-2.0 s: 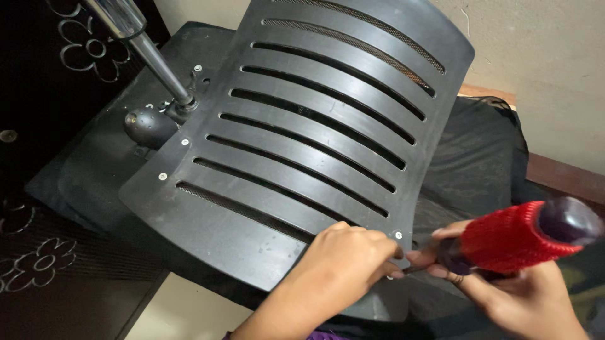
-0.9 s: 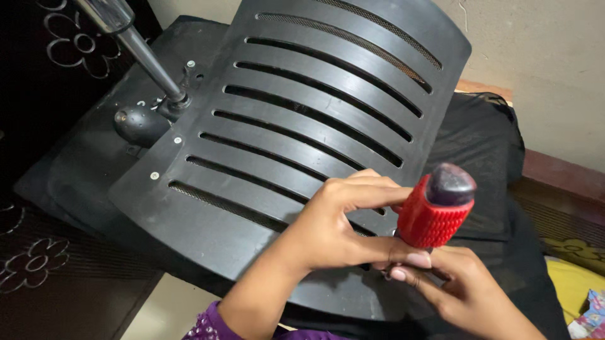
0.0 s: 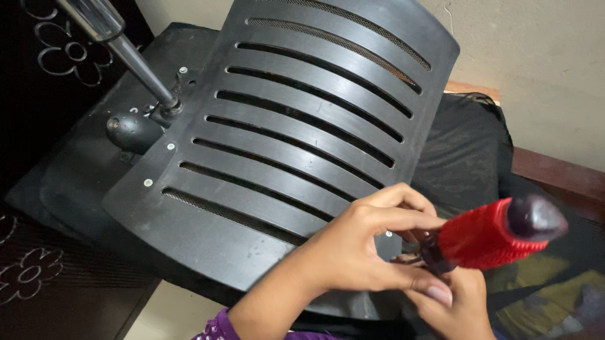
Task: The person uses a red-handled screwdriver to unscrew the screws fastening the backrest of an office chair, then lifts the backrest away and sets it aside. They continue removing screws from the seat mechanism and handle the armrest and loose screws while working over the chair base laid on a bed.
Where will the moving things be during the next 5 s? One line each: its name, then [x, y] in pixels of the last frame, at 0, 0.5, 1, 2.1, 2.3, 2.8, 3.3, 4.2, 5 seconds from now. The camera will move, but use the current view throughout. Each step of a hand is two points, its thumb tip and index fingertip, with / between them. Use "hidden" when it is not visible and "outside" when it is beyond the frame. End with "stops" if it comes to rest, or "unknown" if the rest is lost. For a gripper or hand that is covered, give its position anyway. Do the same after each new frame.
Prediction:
red-handled screwdriver: [477, 236] [489, 241] [485, 224] [420, 184] [415, 179] [422, 186] [464, 196] [466, 202] [452, 181]
left hand: [436, 290]/[447, 238] [433, 266]/[467, 233] [448, 259]/[460, 210] [434, 245]/[425, 215] [427, 243]/[428, 186] [431, 243]/[432, 179] [433, 241]/[439, 183] [435, 245]/[446, 184] [416, 225]/[436, 160]
right hand: [405, 283]/[410, 258] [407, 276]/[405, 256] [403, 274]/[410, 253] [508, 259]/[513, 251] [442, 232]/[448, 206] [399, 260]/[398, 251] [391, 255]/[400, 238] [395, 258]/[398, 237] [394, 255]/[392, 234]

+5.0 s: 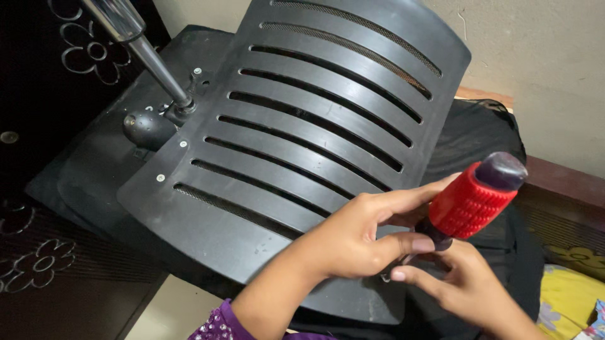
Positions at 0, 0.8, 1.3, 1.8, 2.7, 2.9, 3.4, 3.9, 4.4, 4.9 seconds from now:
red-handled screwdriver: [466, 205] [467, 201] [478, 211] [438, 182] [514, 241] [525, 241] [472, 210] [504, 206] [472, 219] [446, 191]
left hand: [427, 251]/[450, 184] [445, 270]/[456, 184] [430, 255]/[453, 194] [403, 279]/[388, 187] [314, 294]/[352, 240] [310, 295]/[351, 240] stops
right hand: [402, 276]/[401, 254] [404, 276]/[411, 261] [417, 279]/[419, 250] [456, 206]/[402, 186] [572, 225]/[493, 190] [550, 222]/[510, 225] [471, 212]/[482, 173] [486, 193]/[494, 168] [413, 239]/[445, 160] [465, 201]/[444, 159]

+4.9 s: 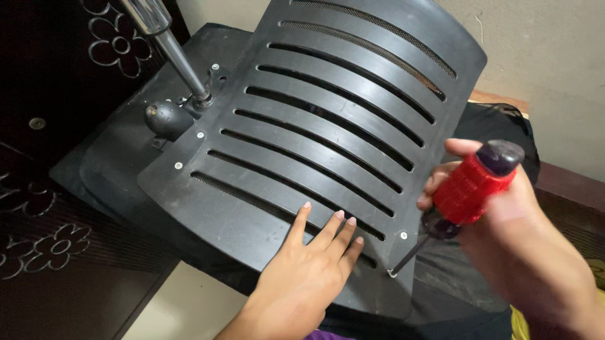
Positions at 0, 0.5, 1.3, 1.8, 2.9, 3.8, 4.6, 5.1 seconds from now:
red-handled screwdriver: [466, 194] [479, 214] [485, 211] [490, 206] [492, 225] [512, 212] [445, 218] [500, 218]
right hand: [486, 204]/[466, 161] [477, 239]/[465, 181] [435, 252]/[456, 179] [438, 243]/[435, 179] [411, 265]/[427, 251] [414, 258]/[411, 251] [405, 269]/[402, 260] [417, 265]/[416, 253]

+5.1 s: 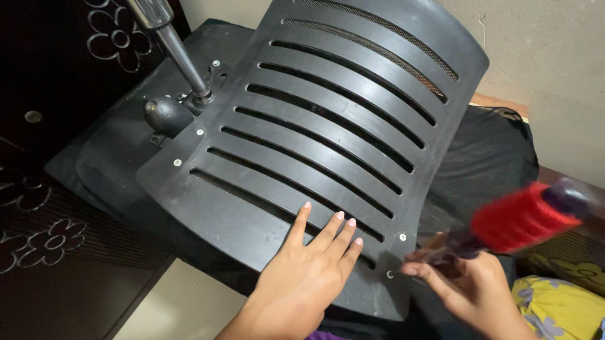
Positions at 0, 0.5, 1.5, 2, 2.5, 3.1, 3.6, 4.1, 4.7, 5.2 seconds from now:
red-handled screwdriver: [503, 225] [520, 247] [490, 203] [519, 213] [528, 242] [517, 259] [509, 268] [501, 222] [521, 240] [496, 259]
left hand: [313, 292]/[359, 239] [311, 287]/[355, 237] [314, 286]/[356, 236] [315, 286]/[355, 237] [314, 291]/[357, 237] [313, 292]/[358, 236] [324, 281]/[358, 238] [320, 282]/[358, 237] [336, 281]/[352, 246] [335, 281]/[352, 245]
right hand: [417, 270]/[417, 258] [411, 267]/[428, 264] [500, 232]/[454, 177] [502, 230]/[483, 208] [523, 258]/[494, 247] [502, 271]/[481, 259] [502, 259]/[487, 251] [486, 238]/[484, 227] [488, 236]/[496, 255] [513, 213]/[510, 228]

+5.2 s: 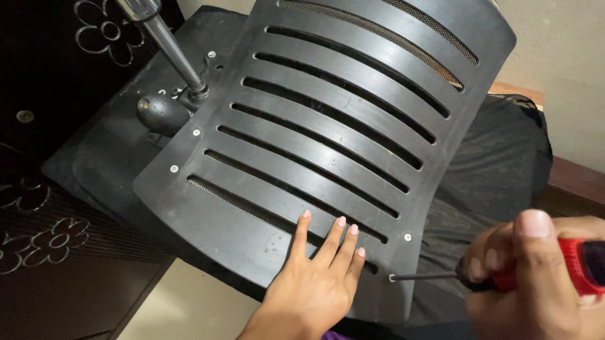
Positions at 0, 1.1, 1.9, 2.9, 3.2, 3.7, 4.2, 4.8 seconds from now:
red-handled screwdriver: [515, 271] [537, 245] [515, 222] [522, 230] [514, 204] [507, 217] [490, 227] [513, 222]
small silver screw: [392, 278] [394, 279] [395, 277] [396, 275] [398, 272] [398, 268] stops
left hand: [341, 285]/[358, 248] [343, 286]/[357, 249] [341, 289]/[364, 244] [345, 282]/[366, 247] [335, 297]/[367, 244] [330, 296]/[368, 241] [347, 285]/[366, 241] [342, 291]/[369, 240]
right hand: [535, 222]/[532, 238] [503, 238]/[511, 243] [583, 209]/[516, 194] [579, 175]/[541, 201] [577, 198]/[519, 171] [478, 238]/[469, 217] [448, 220]/[460, 221] [566, 179]/[526, 194]

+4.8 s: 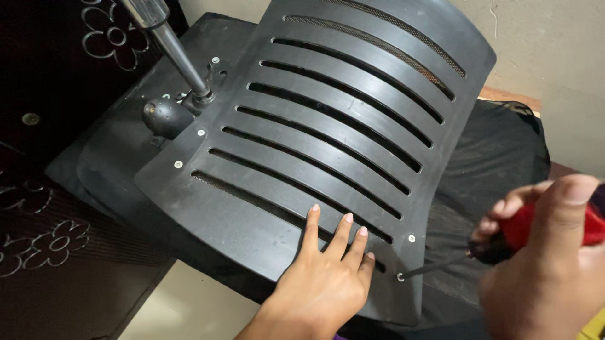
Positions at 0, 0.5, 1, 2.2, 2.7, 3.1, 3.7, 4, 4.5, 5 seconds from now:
red-handled screwdriver: [518, 231] [518, 214] [524, 230] [521, 226] [544, 225] [525, 235] [521, 226] [576, 222] [511, 240] [547, 262]
left hand: [342, 305]/[369, 251] [342, 298]/[366, 251] [346, 302]/[368, 251] [346, 298]/[368, 250] [337, 303]/[368, 251] [339, 312]/[368, 251] [336, 294]/[370, 248] [336, 294]/[370, 249] [341, 298]/[366, 251] [332, 296]/[366, 251]
right hand: [571, 186]/[530, 202] [526, 216]/[529, 199] [580, 177]/[533, 208] [447, 214]/[540, 183] [579, 227]/[532, 217] [510, 186]/[508, 221] [543, 191]/[526, 200] [589, 241]/[547, 260] [527, 169]/[507, 213] [589, 219]/[571, 231]

